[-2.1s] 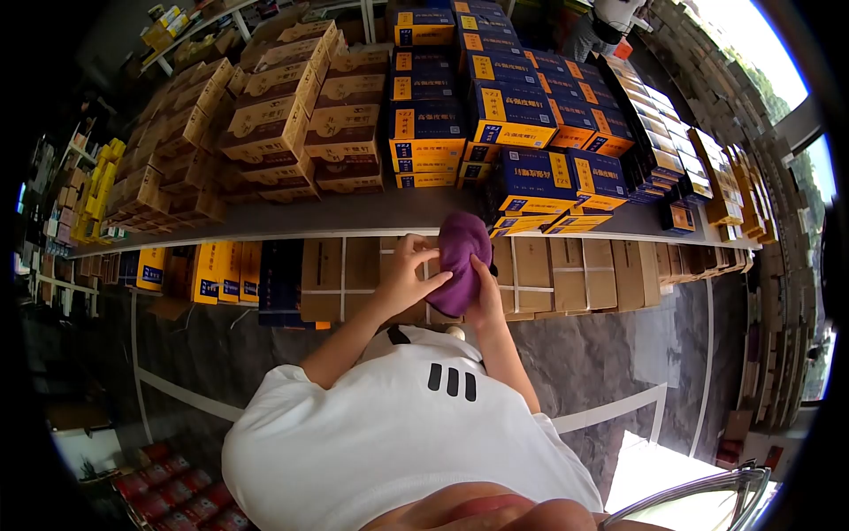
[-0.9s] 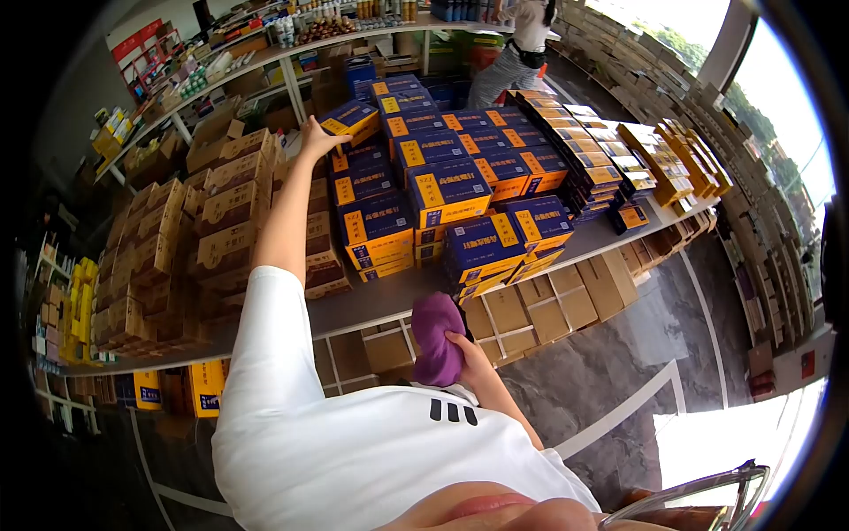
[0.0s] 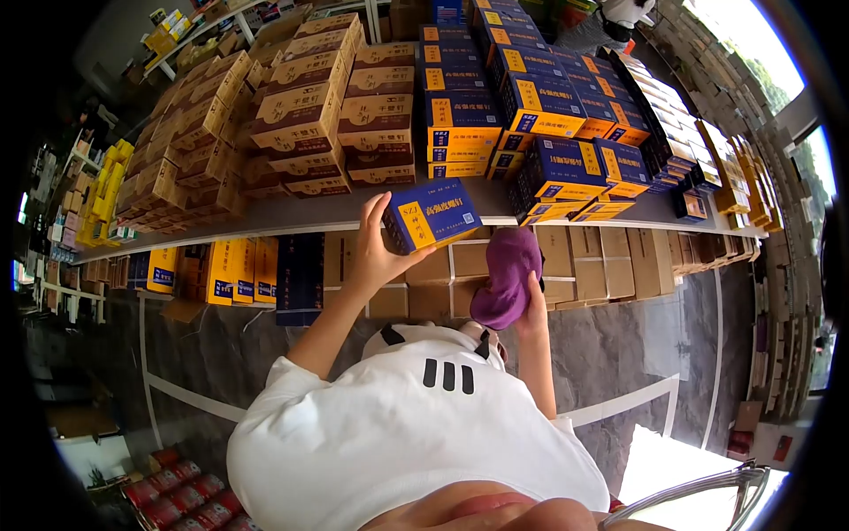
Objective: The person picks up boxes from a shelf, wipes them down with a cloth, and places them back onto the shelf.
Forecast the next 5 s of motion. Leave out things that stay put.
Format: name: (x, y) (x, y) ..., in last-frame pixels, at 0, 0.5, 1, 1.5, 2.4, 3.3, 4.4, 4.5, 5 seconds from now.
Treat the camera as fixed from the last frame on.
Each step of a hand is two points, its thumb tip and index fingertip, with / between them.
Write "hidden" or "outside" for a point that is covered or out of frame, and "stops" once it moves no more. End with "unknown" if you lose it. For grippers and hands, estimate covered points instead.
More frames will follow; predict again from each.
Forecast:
purple cloth: (508, 275) (435, 189) (464, 175) (443, 191) (472, 190) (441, 210) (450, 258) (448, 257) (467, 211)
left hand: (427, 246)/(387, 192) (437, 228)/(395, 171) (438, 229)/(379, 175) (438, 231)/(388, 172) (435, 233)/(411, 183) (432, 235)/(411, 186) (429, 222)/(408, 179) (431, 227)/(408, 178) (425, 231)/(409, 178)
right hand: (531, 272)/(509, 265) (433, 213)/(436, 192) (466, 213)/(462, 186) (443, 231)/(436, 200) (467, 230)/(467, 194) (448, 244)/(430, 218) (456, 257)/(462, 235) (456, 248)/(457, 225) (467, 228)/(462, 203)

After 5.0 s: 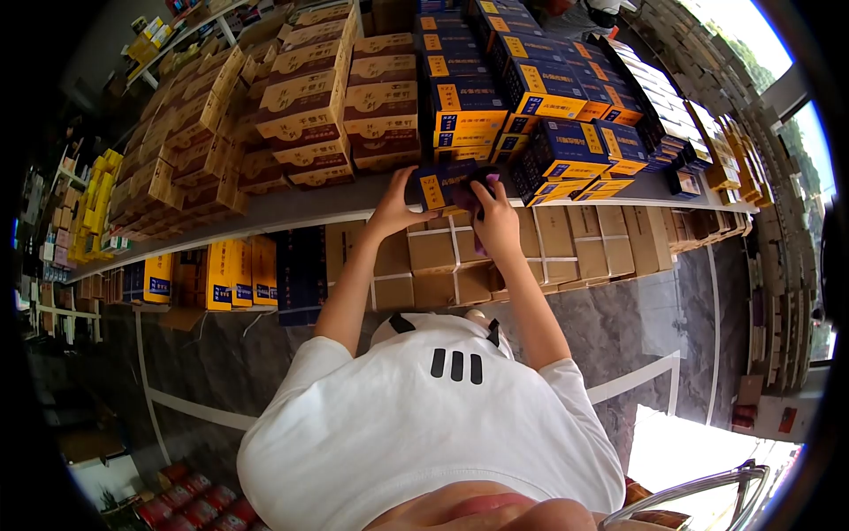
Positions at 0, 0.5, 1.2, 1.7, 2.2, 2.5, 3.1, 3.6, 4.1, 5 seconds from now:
purple cloth: (479, 192) (487, 237) (495, 213) (496, 240) (505, 222) (471, 215) (465, 235) (440, 238) (507, 236) (479, 226)
left hand: (437, 215)/(417, 163) (414, 200)/(393, 169) (460, 209)/(426, 182) (472, 199)/(432, 168) (465, 218)/(438, 159) (448, 222)/(435, 158) (440, 228)/(434, 159) (446, 195)/(417, 157) (431, 226)/(462, 164) (461, 216)/(413, 172)
right hand: (480, 209)/(474, 184) (495, 218)/(493, 200) (500, 210)/(497, 188) (503, 237)/(497, 215) (508, 222)/(511, 195) (472, 237)/(469, 212) (472, 258)/(465, 231) (445, 263)/(435, 242) (513, 240)/(511, 219) (489, 235)/(478, 219)

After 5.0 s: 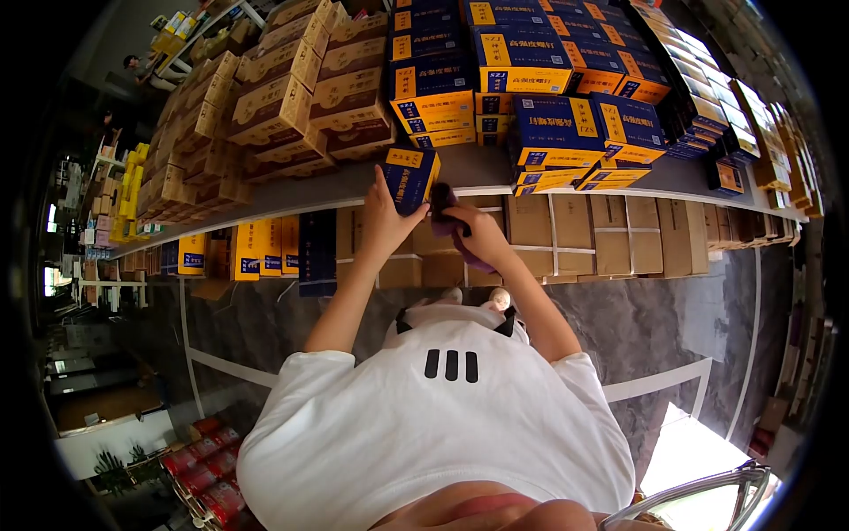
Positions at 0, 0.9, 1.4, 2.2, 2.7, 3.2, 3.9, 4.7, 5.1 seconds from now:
purple cloth: (448, 220) (523, 287) (552, 305) (546, 297) (540, 293) (532, 290) (476, 253) (450, 201) (405, 192)
blue and yellow screw box: (409, 179) (568, 112) (648, 118) stops
blue and yellow screw box: (523, 61) (523, 61) (523, 61) (524, 57) (523, 64) (473, 67) (411, 198) (422, 183) (396, 189)
left hand: (428, 209)/(376, 166) (552, 167)/(543, 50) (640, 154)/(661, 84) (506, 85)/(461, 21) (508, 90)/(473, 34) (458, 94)/(417, 37) (403, 228)/(378, 176) (406, 216)/(384, 163) (401, 216)/(380, 164)
right hand: (461, 230)/(447, 212) (531, 283)/(529, 261) (561, 301)/(565, 280) (555, 297)/(557, 276) (549, 292)/(550, 271) (541, 287)/(544, 267) (488, 248)/(483, 221) (445, 191)/(440, 167) (407, 190)/(402, 169)

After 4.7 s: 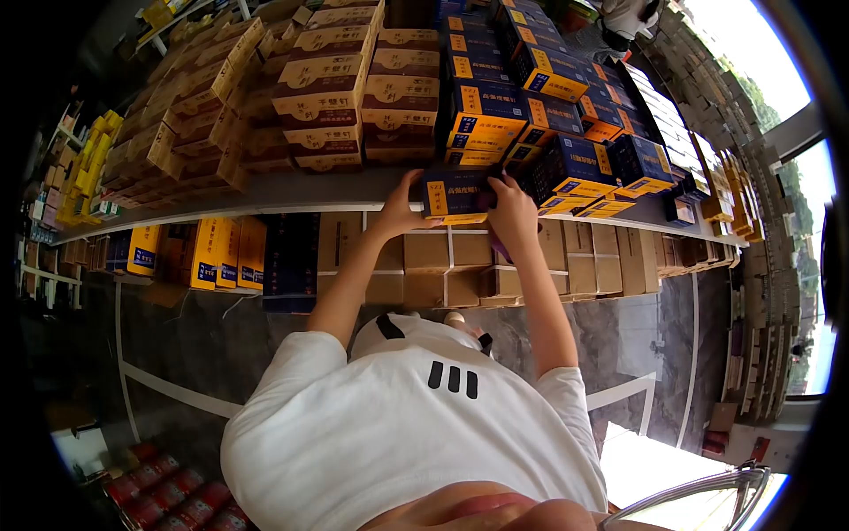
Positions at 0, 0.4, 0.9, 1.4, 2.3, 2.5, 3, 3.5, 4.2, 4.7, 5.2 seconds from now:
purple cloth: (496, 212) (447, 200) (433, 195) (429, 190) (490, 223) (470, 210) (449, 204) (471, 232) (451, 256) (486, 256) (473, 258)
blue and yellow screw box: (458, 195) (433, 196) (461, 191) (461, 192) (454, 196) (446, 196) (462, 196) (455, 193) (459, 197) (459, 195) (452, 188)
left hand: (438, 224)/(421, 170) (437, 223)/(421, 170) (437, 224)/(418, 170) (437, 222)/(423, 169) (439, 223)/(426, 168) (443, 228)/(428, 170) (437, 225)/(430, 172) (441, 221)/(427, 170) (440, 220)/(428, 171) (441, 220)/(422, 167) (466, 221)/(421, 170)
right hand: (493, 203)/(491, 181) (451, 199)/(446, 178) (439, 199)/(427, 176) (428, 200)/(420, 177) (495, 225)/(495, 197) (465, 236)/(456, 207) (439, 233)/(430, 205) (464, 242)/(474, 219) (451, 272)/(453, 249) (496, 242)/(499, 223) (475, 250)/(470, 226)

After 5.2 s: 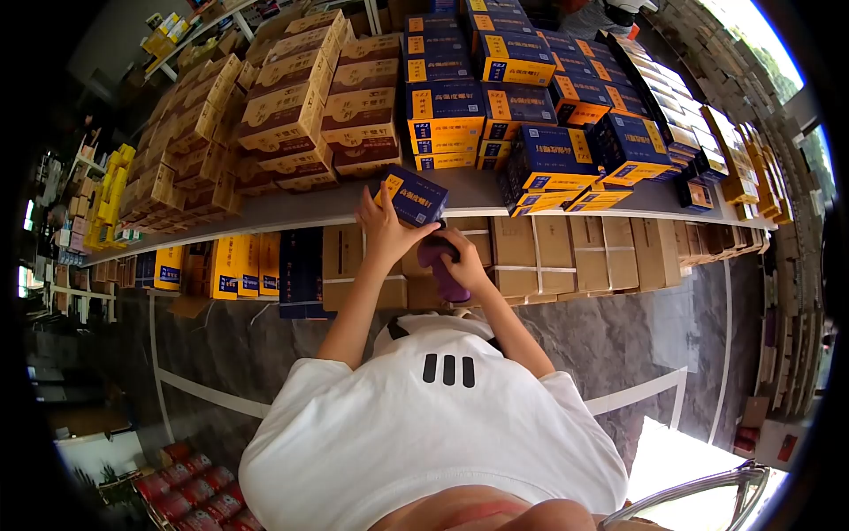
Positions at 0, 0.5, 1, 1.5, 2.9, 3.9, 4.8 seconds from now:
purple cloth: (443, 265) (480, 234) (440, 200) (477, 268) (494, 283) (506, 294) (504, 296)
blue and yellow screw box: (413, 198) (413, 207) (405, 216) (427, 195) (470, 191) stops
left hand: (434, 229)/(382, 183) (425, 238)/(390, 186) (425, 242)/(387, 192) (454, 220)/(393, 182) (470, 132)/(432, 71) (508, 144)/(478, 66) (512, 134)/(503, 58)
right hand: (446, 257)/(437, 233) (489, 225)/(484, 201) (420, 176)/(411, 165) (471, 251)/(459, 236) (500, 267)/(499, 247) (512, 278)/(511, 258) (510, 281)/(510, 261)

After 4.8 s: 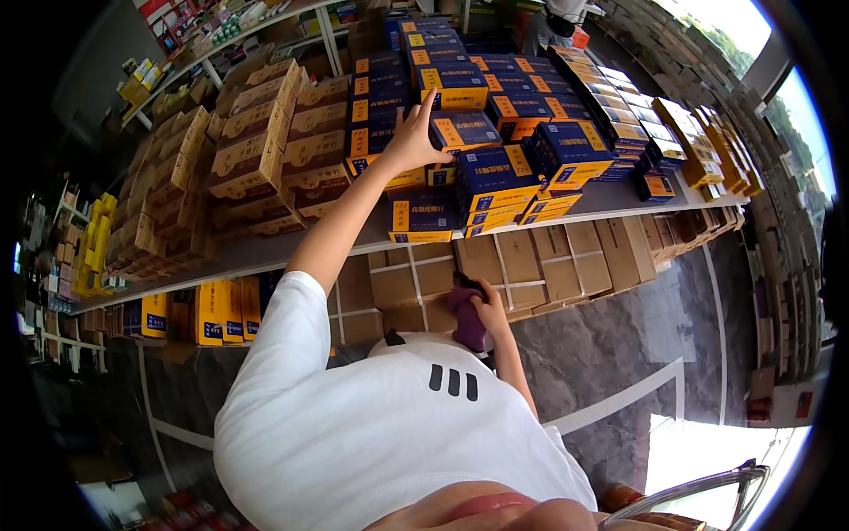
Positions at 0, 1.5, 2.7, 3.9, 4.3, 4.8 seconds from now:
purple cloth: (467, 313) (420, 186) (381, 206) (427, 197) (428, 265) (417, 280)
blue and yellow screw box: (464, 134) (394, 215) (411, 204) (396, 215) (405, 212) hidden
left hand: (452, 159)/(434, 89) (404, 245)/(341, 197) (402, 247)/(336, 194) (404, 245)/(343, 192) (403, 250)/(348, 194) unknown
right hand: (471, 298)/(469, 280) (414, 213)/(410, 197) (383, 228)/(372, 214) (425, 219)/(424, 200) (441, 258)/(448, 228) (424, 278)/(426, 253)

